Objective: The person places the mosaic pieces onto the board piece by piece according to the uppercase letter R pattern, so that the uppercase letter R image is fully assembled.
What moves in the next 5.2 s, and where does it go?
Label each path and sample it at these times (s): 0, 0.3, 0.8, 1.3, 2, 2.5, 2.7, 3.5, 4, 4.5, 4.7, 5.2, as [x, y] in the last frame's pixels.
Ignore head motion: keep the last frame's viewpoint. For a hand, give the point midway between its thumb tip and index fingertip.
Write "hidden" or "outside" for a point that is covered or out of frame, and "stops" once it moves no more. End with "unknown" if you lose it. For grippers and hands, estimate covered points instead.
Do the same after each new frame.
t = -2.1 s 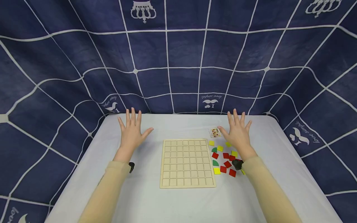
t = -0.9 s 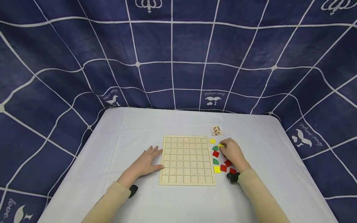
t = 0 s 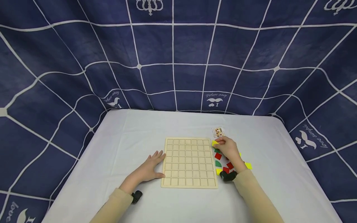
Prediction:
yellow square tile: [215, 143] [191, 145] [181, 145] stops
red square tile: [229, 157] [229, 157] [229, 157] [229, 157] [229, 157] [229, 157] [228, 157] [227, 155] [203, 147] [189, 147] stops
right hand: [214, 145] [190, 145] [178, 145] [180, 146] [193, 144] [225, 154] [228, 158] [226, 158] [202, 148] [186, 147] stops

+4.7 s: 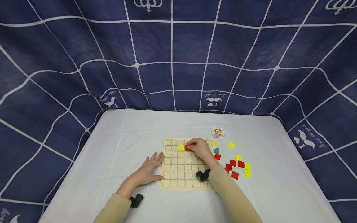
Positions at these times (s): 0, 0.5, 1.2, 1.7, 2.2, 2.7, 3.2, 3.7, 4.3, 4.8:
yellow square tile: [214, 144] [214, 144] [214, 144] [214, 143] [215, 144] [204, 144] [194, 148] stops
right hand: [185, 147] [186, 147] [214, 141] [213, 143] [212, 145] [203, 144] [191, 147] [191, 147] [199, 144] [213, 150]

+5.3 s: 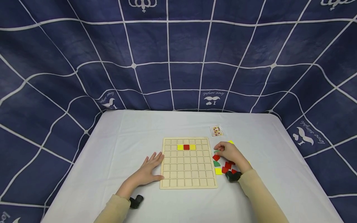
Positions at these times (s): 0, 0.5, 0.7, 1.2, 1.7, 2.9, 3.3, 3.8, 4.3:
green quarter-circle tile: [216, 151] [214, 147] [211, 145] [201, 146] stops
red square tile: [232, 163] [232, 163] [232, 163] [232, 163] [232, 163] [232, 163] [233, 160] [234, 160] [224, 155]
right hand: [214, 153] [212, 149] [208, 146] [200, 145] [197, 147] [224, 155] [230, 163] [231, 165] [221, 158]

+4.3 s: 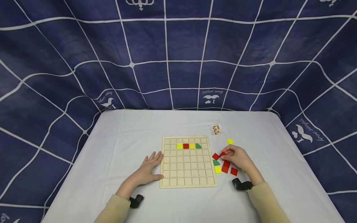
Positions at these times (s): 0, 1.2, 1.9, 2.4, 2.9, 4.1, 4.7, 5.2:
red square tile: [223, 154] [200, 151] stops
green quarter-circle tile: [216, 163] [216, 163] [216, 163] [216, 163] [216, 162] [203, 154] [199, 159] [199, 158]
right hand: [221, 157] [197, 152] [204, 150] [216, 160] [214, 166] [203, 155] [199, 158] [199, 159]

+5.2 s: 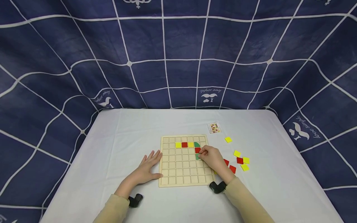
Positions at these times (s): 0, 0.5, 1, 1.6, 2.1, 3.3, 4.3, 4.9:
yellow square tile: [228, 139] [228, 139] [228, 140] [228, 140] [228, 140] [192, 156] stops
right hand: [197, 157] [197, 157] [218, 143] [229, 139] [228, 143] [190, 157] [202, 149] [214, 153]

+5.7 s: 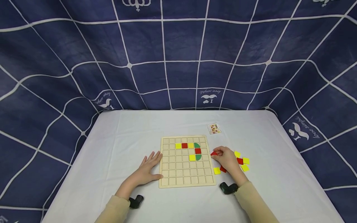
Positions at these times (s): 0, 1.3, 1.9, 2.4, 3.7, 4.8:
red square tile: [214, 154] [207, 148] [186, 155] stops
yellow square tile: [237, 154] [237, 154] [237, 154] [237, 154] [237, 154] [229, 150]
right hand: [212, 156] [206, 150] [184, 156] [182, 159] [234, 149] [228, 152]

